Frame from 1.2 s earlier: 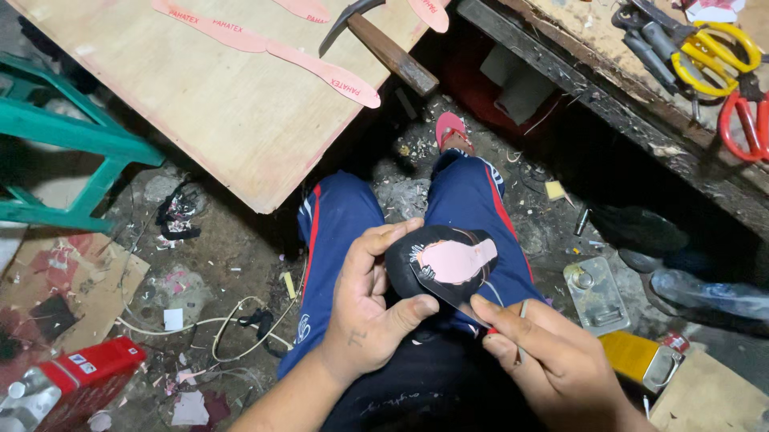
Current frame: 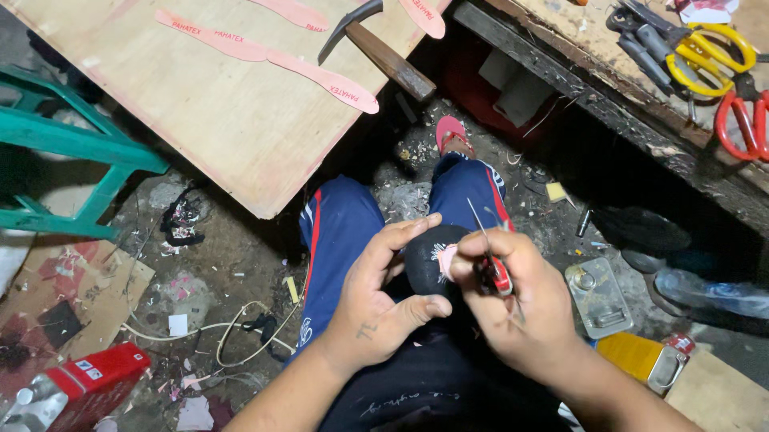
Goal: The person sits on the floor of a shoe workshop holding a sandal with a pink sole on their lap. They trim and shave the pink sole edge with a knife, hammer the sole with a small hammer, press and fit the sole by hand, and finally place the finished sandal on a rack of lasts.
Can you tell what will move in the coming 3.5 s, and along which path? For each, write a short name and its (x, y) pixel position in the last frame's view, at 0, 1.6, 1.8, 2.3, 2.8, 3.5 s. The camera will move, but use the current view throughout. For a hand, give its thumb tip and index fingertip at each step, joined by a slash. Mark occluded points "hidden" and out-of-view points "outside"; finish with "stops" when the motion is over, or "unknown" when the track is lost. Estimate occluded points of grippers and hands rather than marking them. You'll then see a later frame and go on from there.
black strapped shoe on a last with pink sole: (437, 260) (391, 217) (399, 220) (435, 234) (392, 225) (372, 213)
knife with red handle: (493, 258) (714, 39) (727, 43) stops
left hand: (445, 311)/(424, 224) (339, 189)/(342, 161) (340, 186)/(346, 154) (371, 209)/(396, 174) (314, 202)/(400, 189) (298, 188)/(384, 179)
right hand: (462, 265)/(473, 235) (692, 103)/(688, 99) (554, 207)/(510, 213) (506, 238)/(459, 262) (465, 328)/(459, 262) (453, 308)/(444, 273)

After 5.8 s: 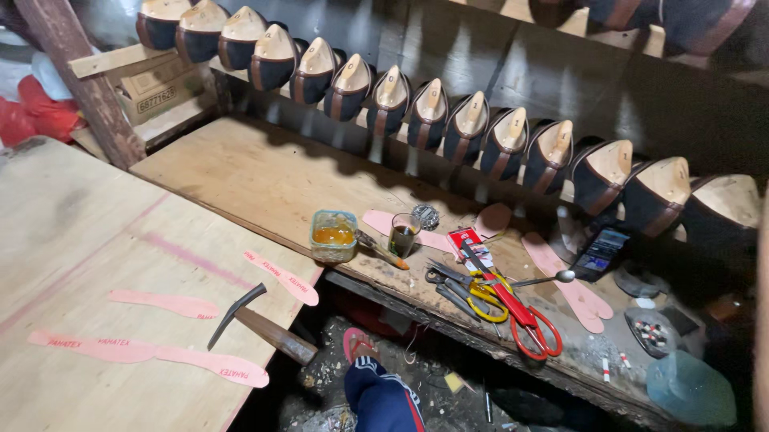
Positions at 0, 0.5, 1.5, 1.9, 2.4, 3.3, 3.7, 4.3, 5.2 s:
pink sole-shaped strip: (213, 362) (213, 362) (213, 362) (207, 359) outside outside outside outside outside

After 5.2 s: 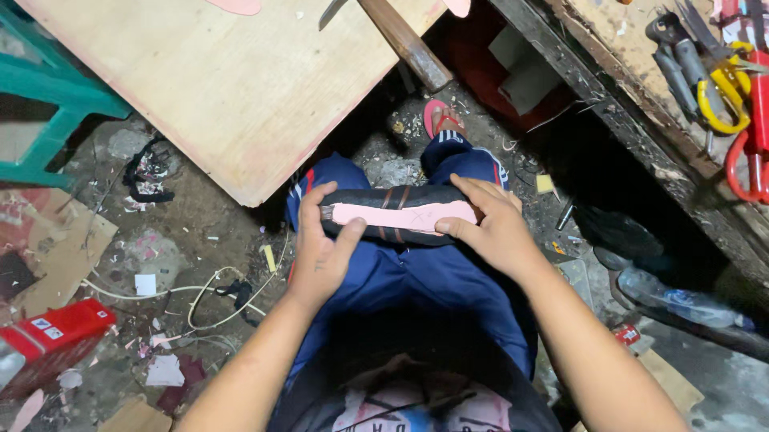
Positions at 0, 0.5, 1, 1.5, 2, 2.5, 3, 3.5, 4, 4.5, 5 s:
black strapped shoe on a last with pink sole: (402, 215) (395, 215) (386, 210) (391, 214) (383, 211) (384, 213) (401, 210) (412, 203) stops
cobbler's hammer with wooden handle: (396, 32) (396, 32) (396, 32) (396, 32) (396, 32) (396, 32) (390, 22) (524, 203) (452, 232) (504, 221) (423, 216)
pink sole-shaped strip: (405, 217) (392, 216) (377, 206) (375, 217) (370, 211) (365, 216) (399, 212) (414, 202) (417, 200) (410, 206) (411, 206)
left hand: (361, 220)/(333, 182) (383, 227)/(329, 181) (374, 227)/(347, 188) (366, 235)/(348, 201) (354, 226)/(333, 183) (354, 213)/(340, 178) (360, 202)/(341, 165) (363, 194)/(352, 174) (365, 195)/(354, 173) (358, 198)/(349, 174) (364, 207)/(352, 174)
right hand: (436, 226)/(450, 174) (395, 226)/(409, 172) (390, 216)/(399, 182) (379, 226)/(391, 181) (377, 222)/(387, 186) (369, 226)/(387, 197) (376, 54)/(405, 5) (483, 247)/(490, 207) (454, 267)/(471, 250) (480, 268)/(487, 250) (426, 256)/(447, 230)

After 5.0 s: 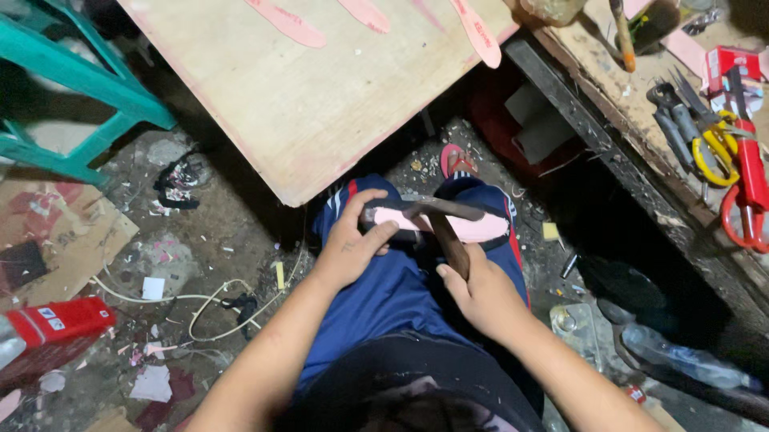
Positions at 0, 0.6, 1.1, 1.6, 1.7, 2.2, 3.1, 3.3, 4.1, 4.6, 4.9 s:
black strapped shoe on a last with pink sole: (435, 224) (435, 224) (452, 230) (451, 231) (450, 232) (450, 230) (447, 246) (450, 247) (450, 246) (426, 263) (426, 269)
knife with red handle: (747, 138) (747, 138) (747, 138) (747, 138) (747, 138) (747, 138) (747, 138) (747, 138) (753, 135) (714, 178) (524, 236)
cobbler's hammer with wooden handle: (447, 238) (448, 245) (490, 269) (593, 279) (551, 270) (501, 278) (495, 153) (458, 105) (432, 92) stops
pink sole-shaped strip: (440, 224) (440, 224) (456, 231) (455, 230) (451, 232) (453, 228) (453, 262) (456, 261) (475, 260) (432, 271) (431, 280)
left hand: (396, 222)/(387, 193) (402, 233)/(386, 195) (416, 244)/(421, 216) (411, 250)/(417, 217) (413, 248)/(419, 216) (411, 244)/(418, 214) (436, 277)/(433, 230) (437, 276)/(433, 232) (473, 272)/(473, 230) (426, 231)/(434, 215) (421, 233)/(424, 215)
right hand: (450, 272)/(470, 251) (451, 281)/(466, 265) (488, 296)/(508, 276) (554, 293)/(562, 287) (542, 298)/(552, 293) (504, 302)/(522, 285) (501, 202)/(517, 160) (466, 146)/(479, 100) (750, 141)/outside (717, 197)/(689, 179) (535, 250)/(507, 234)

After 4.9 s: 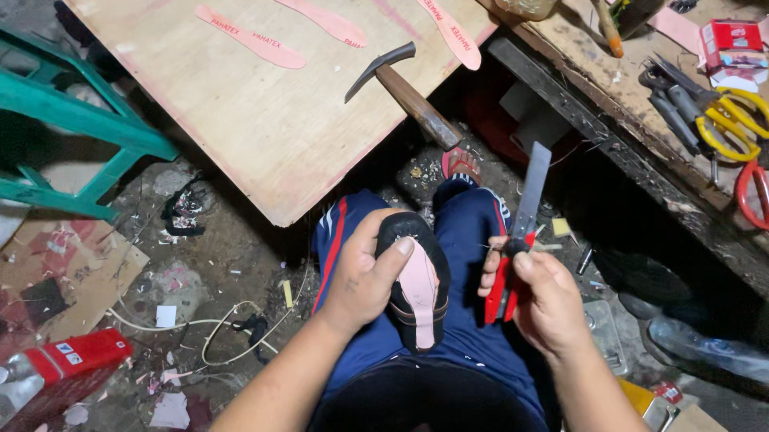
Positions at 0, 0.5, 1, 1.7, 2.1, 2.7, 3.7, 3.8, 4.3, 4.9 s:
black strapped shoe on a last with pink sole: (413, 281) (416, 274) (423, 269) (425, 272) (427, 274) (428, 274) (427, 271) (427, 272) (431, 270) (434, 273)
knife with red handle: (519, 238) (483, 227) (461, 210) (463, 224) (461, 223) (474, 241) (493, 235) (479, 227) (459, 214) (471, 221)
pink sole-shaped strip: (419, 292) (422, 278) (429, 277) (431, 281) (433, 284) (432, 284) (432, 280) (433, 280) (438, 281) (440, 285)
left hand: (405, 243)/(409, 225) (388, 175)/(443, 195) (400, 183)/(444, 188) (408, 188)/(451, 194) (413, 192)/(453, 197) (413, 188)/(456, 198) (411, 182)/(458, 195) (412, 184)/(458, 194) (426, 192)/(457, 194) (422, 190)/(461, 197)
right hand: (528, 252)/(500, 237) (484, 232)/(476, 226) (454, 210)/(459, 206) (460, 224)/(463, 221) (459, 225)/(452, 214) (470, 240)/(462, 222) (490, 241)/(488, 219) (476, 230)/(473, 210) (457, 220)/(452, 203) (470, 227)/(459, 206)

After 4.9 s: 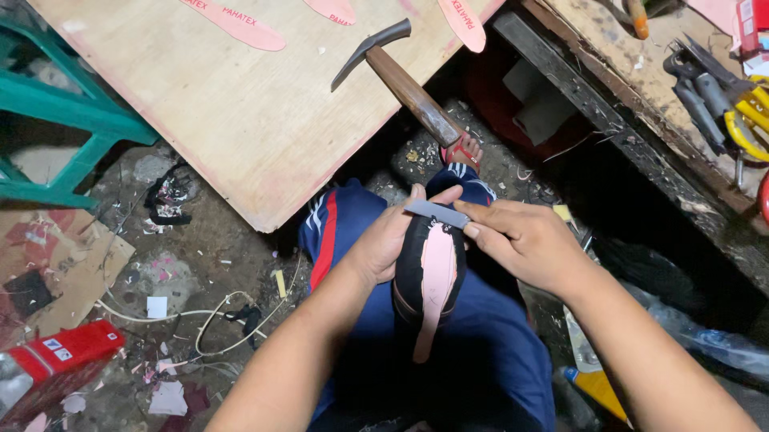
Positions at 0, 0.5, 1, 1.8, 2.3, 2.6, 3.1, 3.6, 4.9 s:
black strapped shoe on a last with pink sole: (430, 276) (430, 277) (432, 275) (418, 277) (421, 275) (423, 279) (431, 296) (436, 302) (430, 292)
knife with red handle: (471, 223) (476, 225) (458, 220) (514, 246) (461, 317) (464, 326) (458, 334) (456, 344) (467, 336)
pink sole-shaped strip: (436, 288) (437, 289) (439, 289) (425, 283) (443, 277) (447, 281) (455, 293) (458, 301) (449, 291)
left hand: (418, 187)/(460, 192) (418, 189)/(462, 196) (422, 187)/(466, 194) (390, 209)/(441, 203) (419, 315)/(399, 215) (425, 325)/(401, 220) (443, 348)/(407, 243) (439, 355)/(402, 249) (431, 336)/(399, 233)
right hand: (470, 230)/(458, 207) (471, 233)/(458, 211) (460, 231)/(447, 202) (508, 265)/(511, 216) (471, 342)/(459, 299) (472, 345)/(461, 304) (459, 352)/(452, 308) (464, 366)/(454, 318) (478, 356)/(460, 305)

